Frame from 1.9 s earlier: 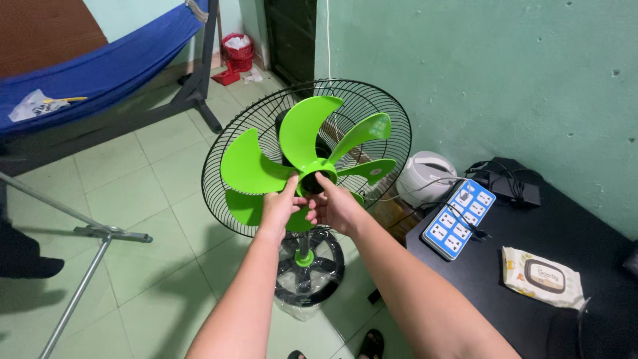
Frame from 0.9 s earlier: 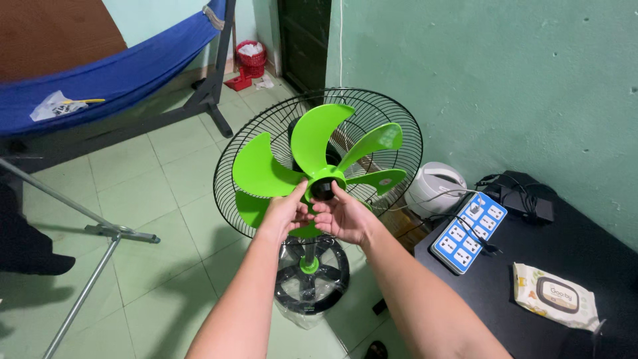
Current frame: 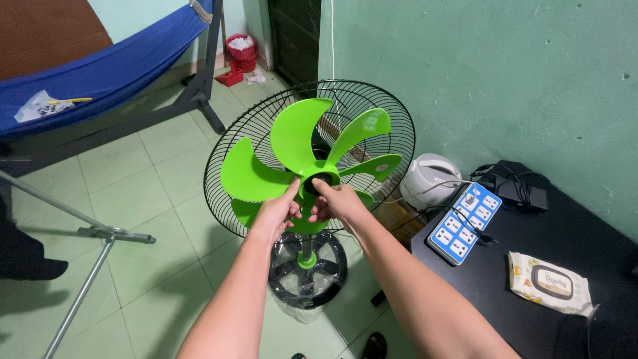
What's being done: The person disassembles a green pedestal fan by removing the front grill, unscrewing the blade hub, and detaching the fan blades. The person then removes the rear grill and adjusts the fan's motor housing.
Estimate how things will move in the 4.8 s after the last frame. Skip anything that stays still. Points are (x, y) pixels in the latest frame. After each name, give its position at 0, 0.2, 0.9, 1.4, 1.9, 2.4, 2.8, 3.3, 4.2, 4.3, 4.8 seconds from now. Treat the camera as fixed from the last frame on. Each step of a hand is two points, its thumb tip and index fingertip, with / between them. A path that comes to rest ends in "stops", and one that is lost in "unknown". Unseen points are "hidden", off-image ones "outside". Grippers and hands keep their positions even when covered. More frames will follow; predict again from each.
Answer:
left hand: (297, 181)/(294, 204) (298, 181)/(294, 205) (304, 179)/(301, 194) (302, 181)/(302, 194) (303, 182)/(298, 198) (302, 183)/(299, 196) (302, 182)/(299, 201) stops
right hand: (316, 181)/(316, 201) (315, 181)/(322, 202) (311, 189)/(333, 198) (317, 183)/(330, 194) (323, 181)/(326, 194) (321, 181)/(331, 193) (317, 186)/(331, 196) (318, 185)/(326, 196) (314, 187)/(327, 198) (314, 188)/(326, 197) (323, 182)/(317, 203)

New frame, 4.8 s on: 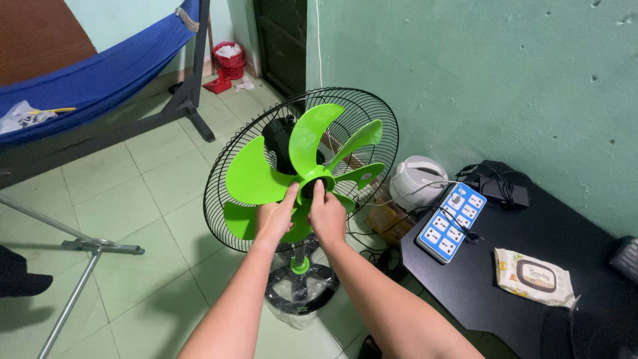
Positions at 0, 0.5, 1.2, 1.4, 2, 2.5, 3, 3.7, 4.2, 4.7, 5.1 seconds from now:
right hand: (319, 184)/(313, 204) (306, 195)/(323, 196) (306, 195)/(325, 193) (308, 193)/(323, 195) (306, 195)/(326, 192) (308, 192)/(326, 192) (308, 194)/(326, 189) (306, 196)/(325, 188) (305, 199)/(327, 186) (306, 193)/(324, 191) (306, 199)/(327, 184)

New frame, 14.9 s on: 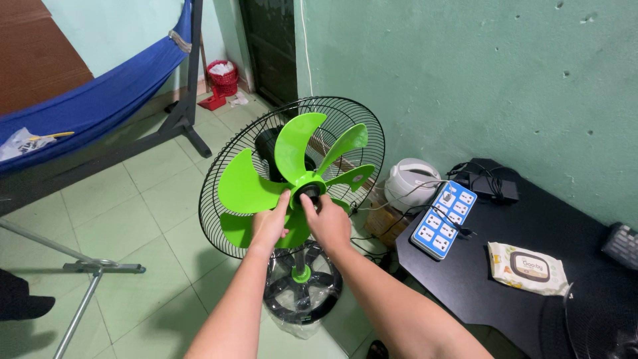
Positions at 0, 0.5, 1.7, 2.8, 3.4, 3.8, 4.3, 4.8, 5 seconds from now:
black blade hub cap: (308, 194) (309, 195) (308, 194) (309, 194) (317, 189) (324, 191) (338, 193) (439, 215) (500, 253)
green fan blade assembly: (305, 187) (306, 187) (307, 187) (307, 187) (303, 189) (310, 200) stops
left hand: (288, 191)/(285, 206) (289, 193)/(287, 209) (289, 191)/(286, 208) (289, 192)/(286, 206) (285, 192)/(283, 205) (279, 207)/(266, 209) (328, 191)/(325, 190) (439, 221)/(435, 197) (494, 258)/(495, 235)
right hand: (302, 200)/(317, 204) (301, 204)/(319, 194) (310, 190)/(319, 197) (310, 194)/(310, 210) (315, 192)/(319, 203) (318, 194)/(321, 197) (333, 204)/(334, 194) (453, 213)/(438, 213) (513, 250)/(499, 252)

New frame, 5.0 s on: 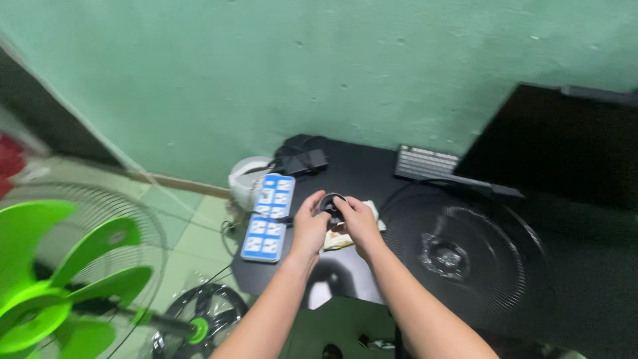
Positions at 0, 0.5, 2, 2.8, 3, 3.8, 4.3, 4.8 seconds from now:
black blade hub cap: (331, 205) (426, 241) hidden hidden hidden hidden hidden hidden
green fan blade assembly: (32, 315) (32, 315) (1, 304) (10, 288) outside outside (5, 315) outside
left hand: (327, 213)/(323, 191) (395, 218)/(392, 210) (29, 307)/(41, 301) (19, 304)/(24, 292) outside outside (6, 289)/(54, 271) (52, 300)/(73, 280)
right hand: (337, 198)/(330, 205) (436, 233)/(427, 241) (59, 279)/(110, 236) (68, 265)/(112, 225) (65, 269)/(103, 226) (68, 275)/(104, 230) (68, 291)/(99, 240) (67, 289)/(70, 234)

